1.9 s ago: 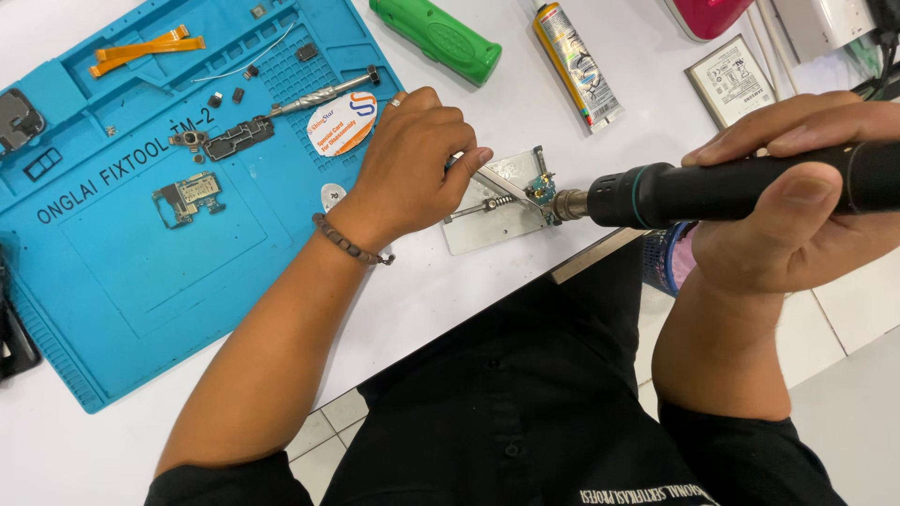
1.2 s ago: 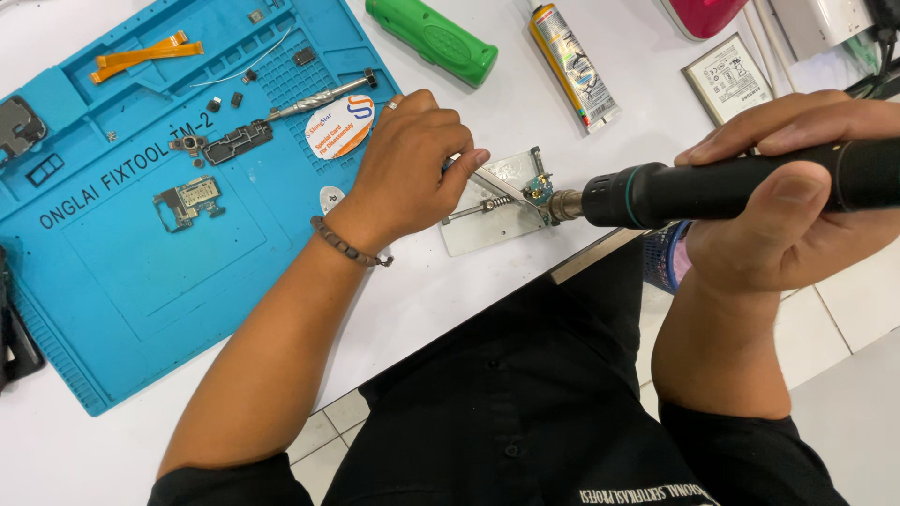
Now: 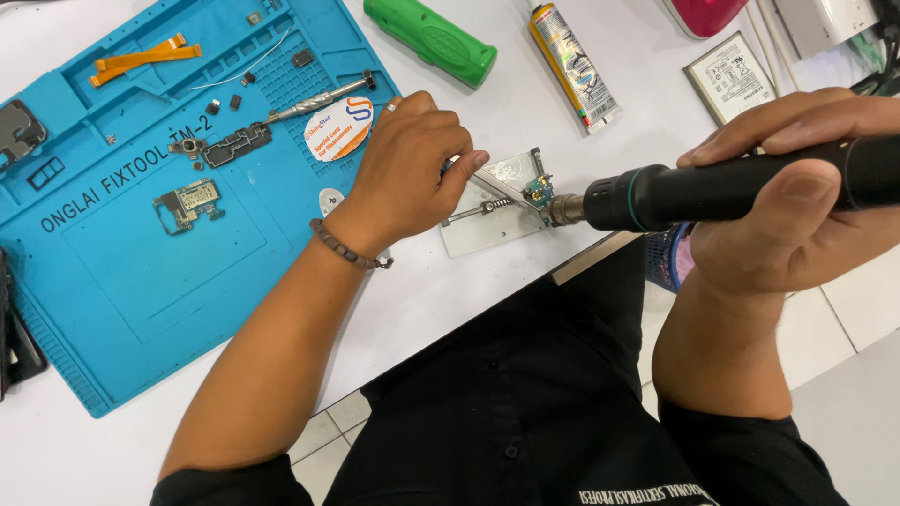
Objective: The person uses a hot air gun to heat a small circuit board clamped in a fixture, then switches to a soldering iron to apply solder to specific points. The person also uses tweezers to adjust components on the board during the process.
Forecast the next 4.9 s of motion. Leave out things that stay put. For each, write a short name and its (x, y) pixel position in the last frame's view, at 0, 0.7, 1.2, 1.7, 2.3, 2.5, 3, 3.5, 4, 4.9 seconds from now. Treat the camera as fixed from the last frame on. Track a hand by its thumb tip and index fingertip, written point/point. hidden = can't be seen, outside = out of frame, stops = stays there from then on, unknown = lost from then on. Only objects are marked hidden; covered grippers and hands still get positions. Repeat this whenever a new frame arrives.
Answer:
right hand: (823, 165)/(780, 137) (816, 159)/(778, 135) (800, 163)/(768, 141) (801, 164)/(766, 138) (807, 165)/(774, 138) (818, 168)/(778, 141) (811, 172)/(773, 144) (803, 174)/(769, 148) (802, 178)/(770, 147) (805, 167)/(770, 143)

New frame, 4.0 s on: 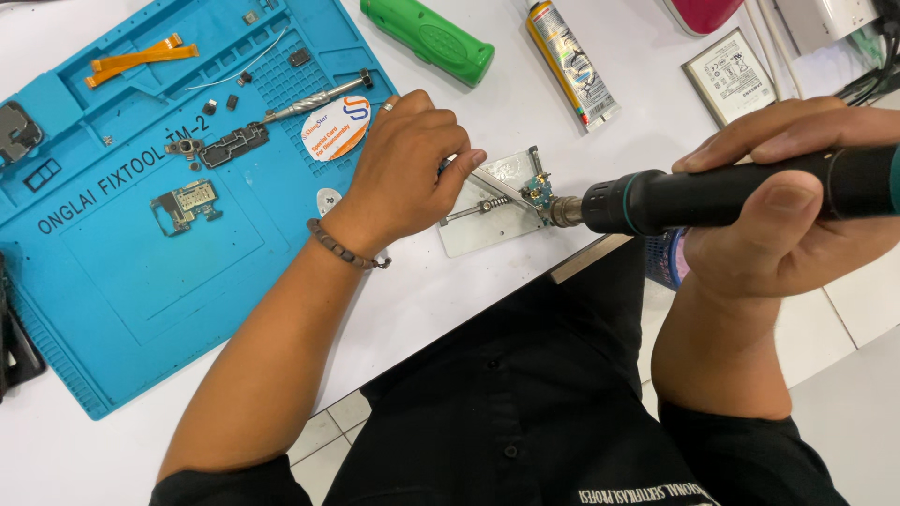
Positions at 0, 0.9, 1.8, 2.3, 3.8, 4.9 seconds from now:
right hand: (800, 175)/(768, 144) (803, 164)/(768, 140) (796, 162)/(764, 140) (806, 163)/(773, 136) (817, 167)/(781, 138) (834, 164)/(787, 139)

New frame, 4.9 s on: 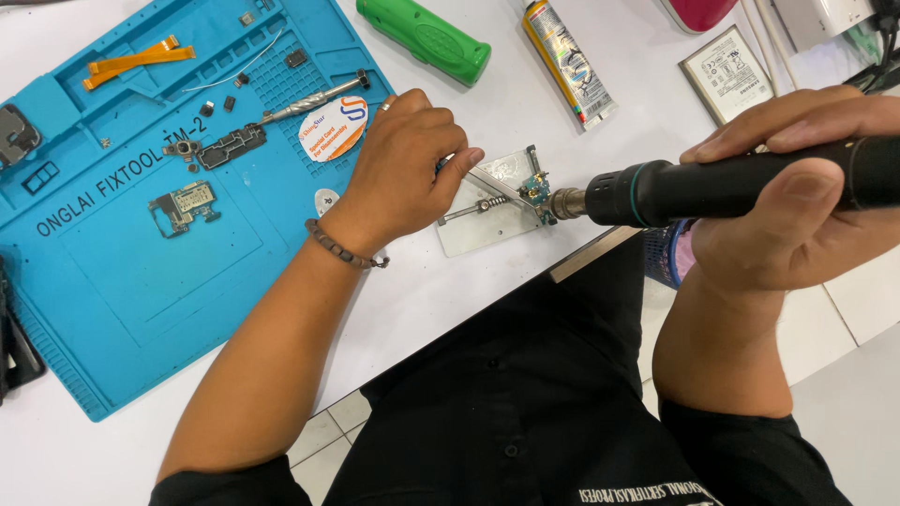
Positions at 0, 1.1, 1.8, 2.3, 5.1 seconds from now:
metal tweezers: (487, 181) (485, 181) (463, 160) (434, 181) (387, 180)
tiny metal connector: hidden hidden (517, 183) (487, 183) hidden
left hand: (481, 151)/(455, 170) (478, 150)/(450, 170) (446, 127)/(415, 149) (417, 178)/(376, 186) (364, 186)/(354, 180)
right hand: (827, 161)/(781, 137) (851, 176)/(796, 141) outside/(866, 150) outside/(834, 192) outside

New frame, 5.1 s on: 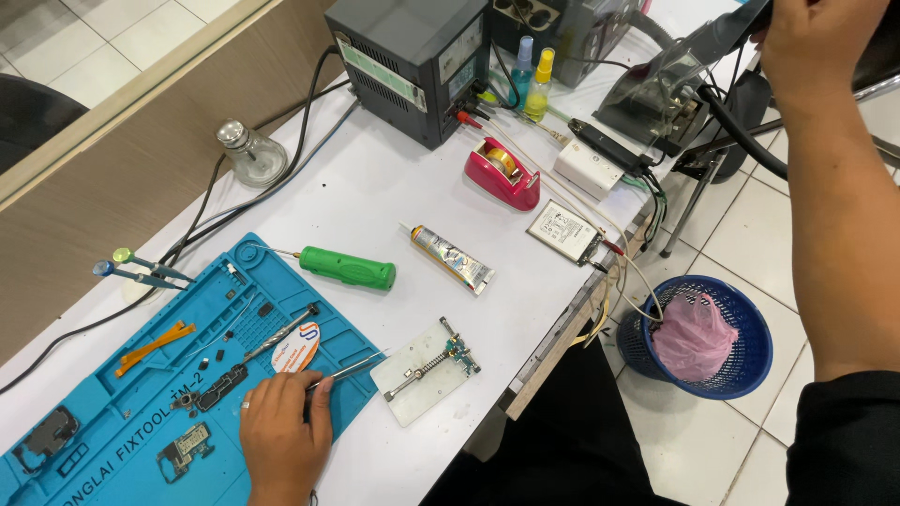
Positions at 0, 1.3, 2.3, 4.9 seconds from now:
black hot air gun: (731, 31) (766, 5) stops
metal tweezers: (346, 371) (331, 375) (328, 380) (348, 360)
left hand: (327, 382)/(320, 379) (315, 391)/(311, 383) (309, 397)/(311, 394) (335, 378)/(329, 367)
right hand: outside/(820, 21) (623, 301)/(627, 284) (580, 285)/(578, 274) outside

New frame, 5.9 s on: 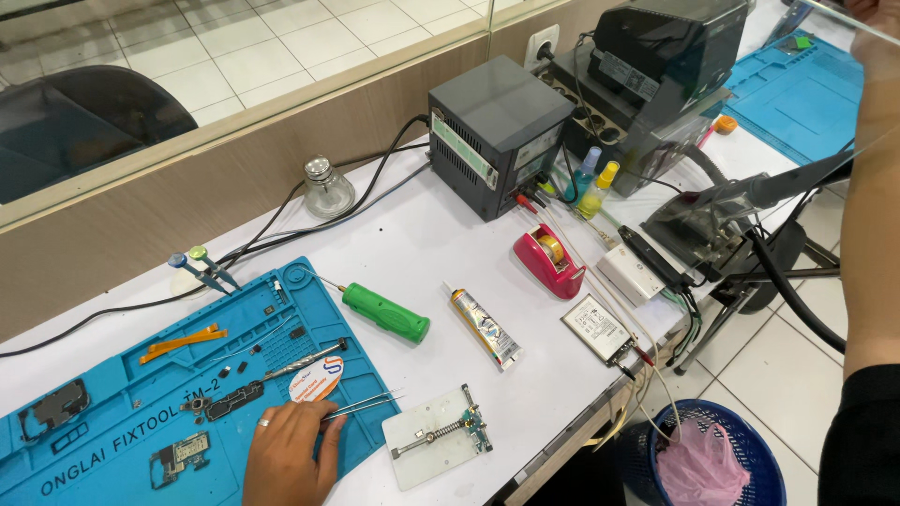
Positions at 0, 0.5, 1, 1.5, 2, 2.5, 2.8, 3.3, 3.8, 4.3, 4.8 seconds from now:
metal tweezers: (359, 406) (362, 403) (340, 411) (370, 422) (392, 432) (406, 438) (407, 441) (409, 442) (408, 445) (410, 452) (409, 457)
green and black soldering iron: hidden hidden hidden (650, 429) (581, 432) (566, 422) (571, 446) (564, 459) stops
left hand: (344, 420)/(335, 410) (344, 413)/(338, 404) (326, 415)/(319, 400) (353, 432)/(352, 425) (377, 440)/(377, 434) (388, 444)/(384, 435) (391, 446)/(387, 436) (394, 447)/(386, 437) (396, 454)/(385, 440) (397, 457)/(387, 448) (395, 458)/(386, 451)

